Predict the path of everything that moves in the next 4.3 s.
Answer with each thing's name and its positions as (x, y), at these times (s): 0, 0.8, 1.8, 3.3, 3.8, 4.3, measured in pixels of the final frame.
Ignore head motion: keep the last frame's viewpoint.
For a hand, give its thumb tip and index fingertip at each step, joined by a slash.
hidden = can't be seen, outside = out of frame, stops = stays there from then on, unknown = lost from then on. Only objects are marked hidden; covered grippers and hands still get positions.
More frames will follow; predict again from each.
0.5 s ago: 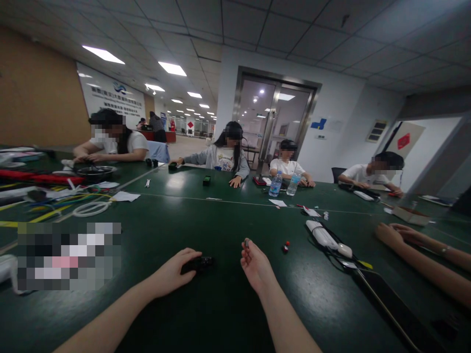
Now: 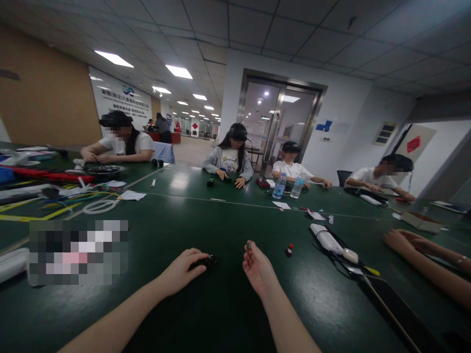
right hand: (251, 242)/(248, 243) (254, 243)/(251, 243) (242, 245)/(244, 240) (215, 268)/(209, 265) (222, 264)/(221, 253) (226, 262)/(223, 254)

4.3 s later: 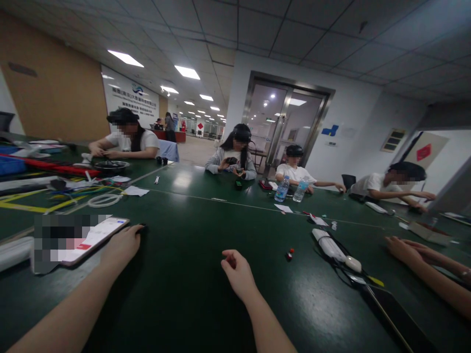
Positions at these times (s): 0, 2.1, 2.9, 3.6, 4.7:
small black device: hidden (133, 229) (212, 258) (207, 268) (210, 270)
right hand: (225, 263)/(222, 254) (223, 265)/(219, 259) (219, 270)/(219, 254) (220, 268)/(214, 266) (247, 242)/(248, 236)

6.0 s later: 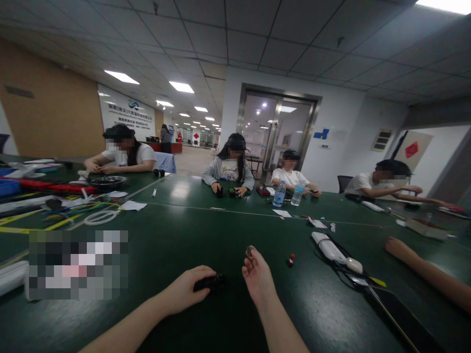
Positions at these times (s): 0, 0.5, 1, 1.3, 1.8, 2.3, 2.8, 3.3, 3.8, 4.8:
small black device: (211, 282) (210, 280) (206, 281) (206, 283) (205, 283) (206, 284) (208, 283) (176, 247) (132, 245) (132, 245)
tiny metallic piece: (249, 251) (225, 262) hidden hidden hidden hidden hidden hidden hidden hidden
left hand: (209, 292)/(221, 280) (207, 292)/(218, 272) (208, 292)/(219, 274) (208, 291)/(215, 282) (208, 292)/(214, 284) (208, 293)/(214, 287) (206, 293)/(219, 288) (172, 257)/(179, 250) (133, 248)/(133, 242) (132, 248)/(132, 242)
right hand: (252, 249)/(251, 248) (227, 268)/(226, 260) (218, 289)/(213, 283) (219, 289)/(213, 283) (219, 289)/(212, 283) (218, 292)/(211, 284) (222, 283)/(215, 281) (229, 274)/(227, 270) (228, 278)/(224, 274) (227, 279)/(224, 274)

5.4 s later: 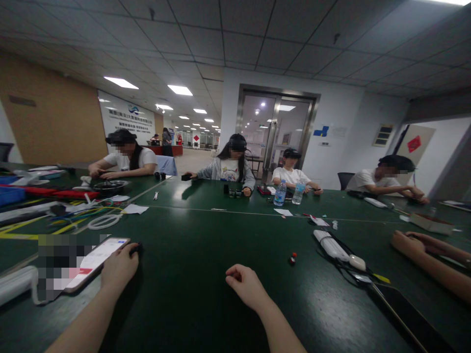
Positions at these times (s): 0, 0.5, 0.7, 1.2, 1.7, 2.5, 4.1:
small black device: (136, 249) (136, 249) (136, 248) (136, 248) (161, 259) (215, 283) (216, 284)
tiny metallic piece: hidden hidden hidden hidden hidden (234, 255) (249, 248)
right hand: (229, 280)/(226, 275) (228, 279)/(226, 275) (228, 279)/(226, 275) (229, 279)/(225, 275) (225, 284)/(223, 269) (235, 264)/(231, 258) (252, 249)/(246, 245)

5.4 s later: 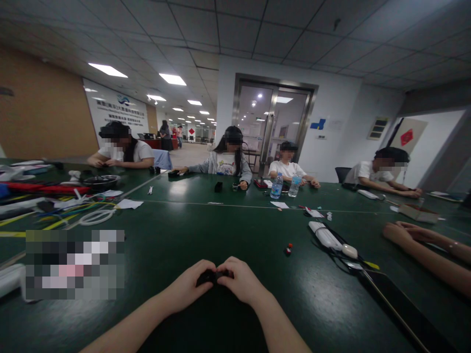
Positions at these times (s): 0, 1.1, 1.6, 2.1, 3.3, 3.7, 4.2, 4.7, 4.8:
small black device: (209, 277) (132, 244) (133, 244) (134, 244) (133, 243) (133, 243) (134, 244) (135, 244) (158, 242)
left hand: (211, 286)/(218, 275) (131, 246)/(133, 239) stops
right hand: (220, 280)/(214, 275) (228, 273)/(224, 265) stops

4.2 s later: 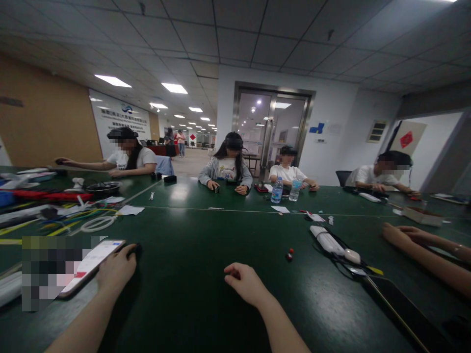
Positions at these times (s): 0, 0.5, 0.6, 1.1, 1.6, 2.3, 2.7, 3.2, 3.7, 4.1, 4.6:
small black device: (135, 250) (136, 250) (159, 249) (215, 281) (215, 279) (215, 279) (215, 279) (216, 279) (215, 279) (212, 281) (211, 282)
tiny metallic piece: hidden hidden hidden hidden (247, 243) (244, 246) (246, 243) (246, 244) (236, 253) (222, 274) hidden
right hand: (227, 279)/(224, 273) (228, 279)/(224, 272) (227, 280)/(223, 270) (221, 294)/(216, 283) (247, 247)/(247, 242) (244, 249)/(243, 243) (248, 247)/(244, 242) (245, 248)/(246, 240) (234, 259)/(233, 252) (223, 282)/(221, 274) (221, 289)/(217, 284)

